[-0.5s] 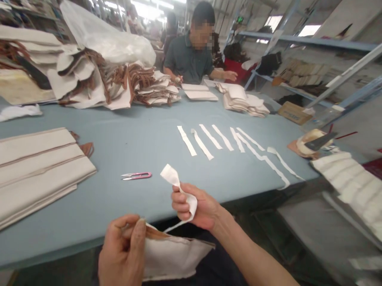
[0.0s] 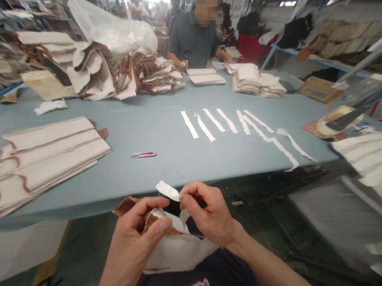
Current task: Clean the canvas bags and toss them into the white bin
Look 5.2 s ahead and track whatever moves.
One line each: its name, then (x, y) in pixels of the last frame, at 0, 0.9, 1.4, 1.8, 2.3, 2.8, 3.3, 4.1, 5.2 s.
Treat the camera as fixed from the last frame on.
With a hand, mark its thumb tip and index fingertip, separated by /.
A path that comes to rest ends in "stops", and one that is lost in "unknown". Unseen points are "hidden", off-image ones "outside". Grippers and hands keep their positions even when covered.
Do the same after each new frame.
cream canvas bag with brown lining: (170, 242) (168, 238) (161, 254) (151, 242) (152, 245) (151, 241) (152, 238) (153, 241) (151, 257)
white fabric strip: (174, 195) (160, 203) (158, 215) (156, 235) (153, 236) (155, 229) (155, 228) (158, 247) outside
left hand: (169, 211)/(163, 209) (167, 212)/(162, 215) (160, 227)/(153, 243) (150, 226)/(153, 244) (149, 224)/(151, 247) (146, 219)/(145, 248) (152, 235)/(157, 233) unknown
right hand: (177, 196)/(179, 205) (159, 200)/(165, 203) (156, 207)/(164, 212) (152, 236)/(163, 239) (152, 234)/(164, 233) (153, 227)/(164, 228) (150, 228)/(163, 227) (144, 229)/(162, 231) (147, 253)/(174, 223)

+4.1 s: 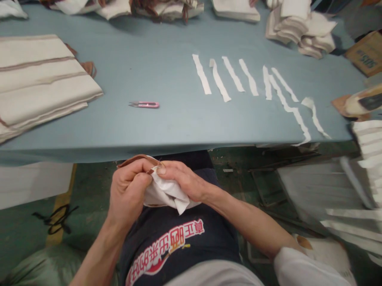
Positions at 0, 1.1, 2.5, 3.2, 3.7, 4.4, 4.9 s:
cream canvas bag with brown lining: (156, 187) (158, 199) (167, 194) (164, 188) (162, 185) (158, 203) (158, 197)
white fabric strip: (170, 191) (185, 218) (183, 202) (181, 208) (173, 210) (178, 230) (176, 226)
right hand: (147, 175)/(165, 180) (154, 196)/(184, 171) (181, 173)/(188, 174) (172, 182)/(183, 181) (163, 180)/(169, 184) (178, 201)/(173, 203) (175, 201)/(171, 201)

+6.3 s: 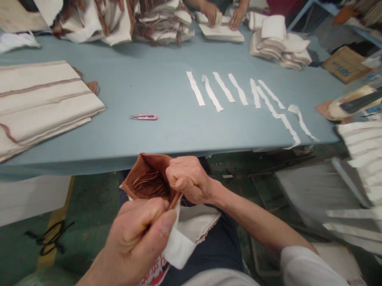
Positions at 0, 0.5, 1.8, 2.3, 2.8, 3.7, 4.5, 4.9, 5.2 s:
cream canvas bag with brown lining: (167, 207) (159, 203) (160, 229) (168, 228) (172, 223) (160, 219) (161, 214) stops
white fabric strip: (178, 246) (190, 259) hidden hidden hidden hidden hidden hidden hidden
left hand: (165, 207)/(152, 242) (196, 210)/(171, 243) unknown
right hand: (173, 192)/(178, 193) (178, 177)/(173, 191) (166, 191)/(175, 184) (143, 200)/(162, 177) (154, 199)/(163, 178) (152, 184)/(147, 182) (145, 186)/(151, 185) (152, 182)/(155, 183) (145, 184)/(153, 181)

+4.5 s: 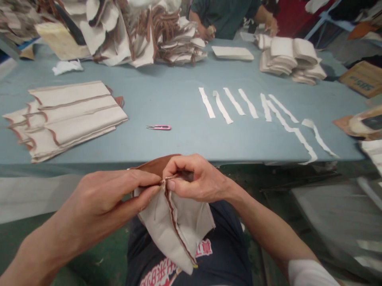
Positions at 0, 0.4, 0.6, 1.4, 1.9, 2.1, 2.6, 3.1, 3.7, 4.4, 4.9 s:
cream canvas bag with brown lining: (175, 214) (177, 215) (177, 216) (169, 221) (175, 222) (175, 220) (182, 213) (185, 214) (174, 213) (178, 214) (171, 217)
left hand: (154, 189)/(162, 186) (155, 182)/(160, 191) (149, 176)/(154, 188) (160, 191)/(144, 194) (151, 188)/(151, 194) (149, 188)/(149, 197) (141, 188)/(168, 188) unknown
right hand: (163, 187)/(168, 187) (168, 185)/(170, 186) (163, 186)/(169, 184) (149, 193)/(165, 191) (163, 189)/(167, 192) (166, 189)/(169, 192) (171, 190)/(174, 189) (179, 191)/(176, 191) (174, 189)/(172, 189) (163, 201)/(171, 201) (171, 173)/(178, 186)

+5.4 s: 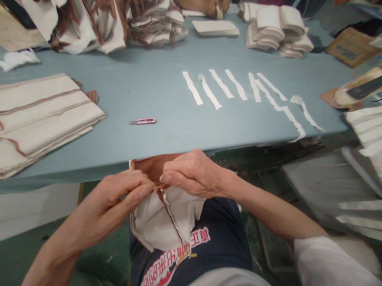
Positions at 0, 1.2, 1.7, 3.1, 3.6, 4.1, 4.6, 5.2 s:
cream canvas bag with brown lining: (166, 208) (164, 209) (158, 219) (148, 238) (149, 226) (162, 210) (165, 198) (164, 199)
right hand: (157, 179)/(170, 190) (181, 157)/(190, 163) (175, 154)/(180, 160) (142, 203)/(154, 196) (148, 190)/(155, 191) (162, 177)/(162, 182) (161, 186)/(167, 187) (156, 184)/(166, 185)

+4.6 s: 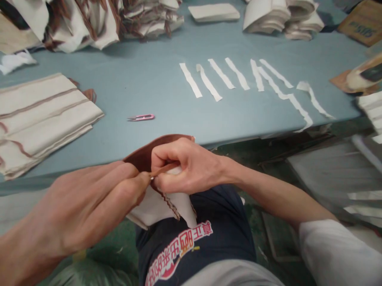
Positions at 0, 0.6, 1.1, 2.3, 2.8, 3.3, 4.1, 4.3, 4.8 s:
cream canvas bag with brown lining: (162, 192) (162, 194) (148, 211) (153, 213) (165, 218) (160, 213) (171, 197) (171, 199) (166, 204)
left hand: (134, 189)/(132, 206) (123, 187)/(157, 186) (131, 183)/(139, 194) (145, 189)/(130, 208) (158, 190)/(154, 206) (125, 172)/(152, 165) (151, 176)/(153, 176) (149, 174)/(151, 177) (153, 180)/(152, 191)
right hand: (159, 181)/(163, 182) (153, 179)/(163, 180) (157, 183)/(153, 190) (137, 197)/(167, 178) (152, 205)/(169, 182) (153, 194)/(188, 184) (172, 150)/(180, 155) (171, 150)/(178, 156) (152, 181)/(165, 175)

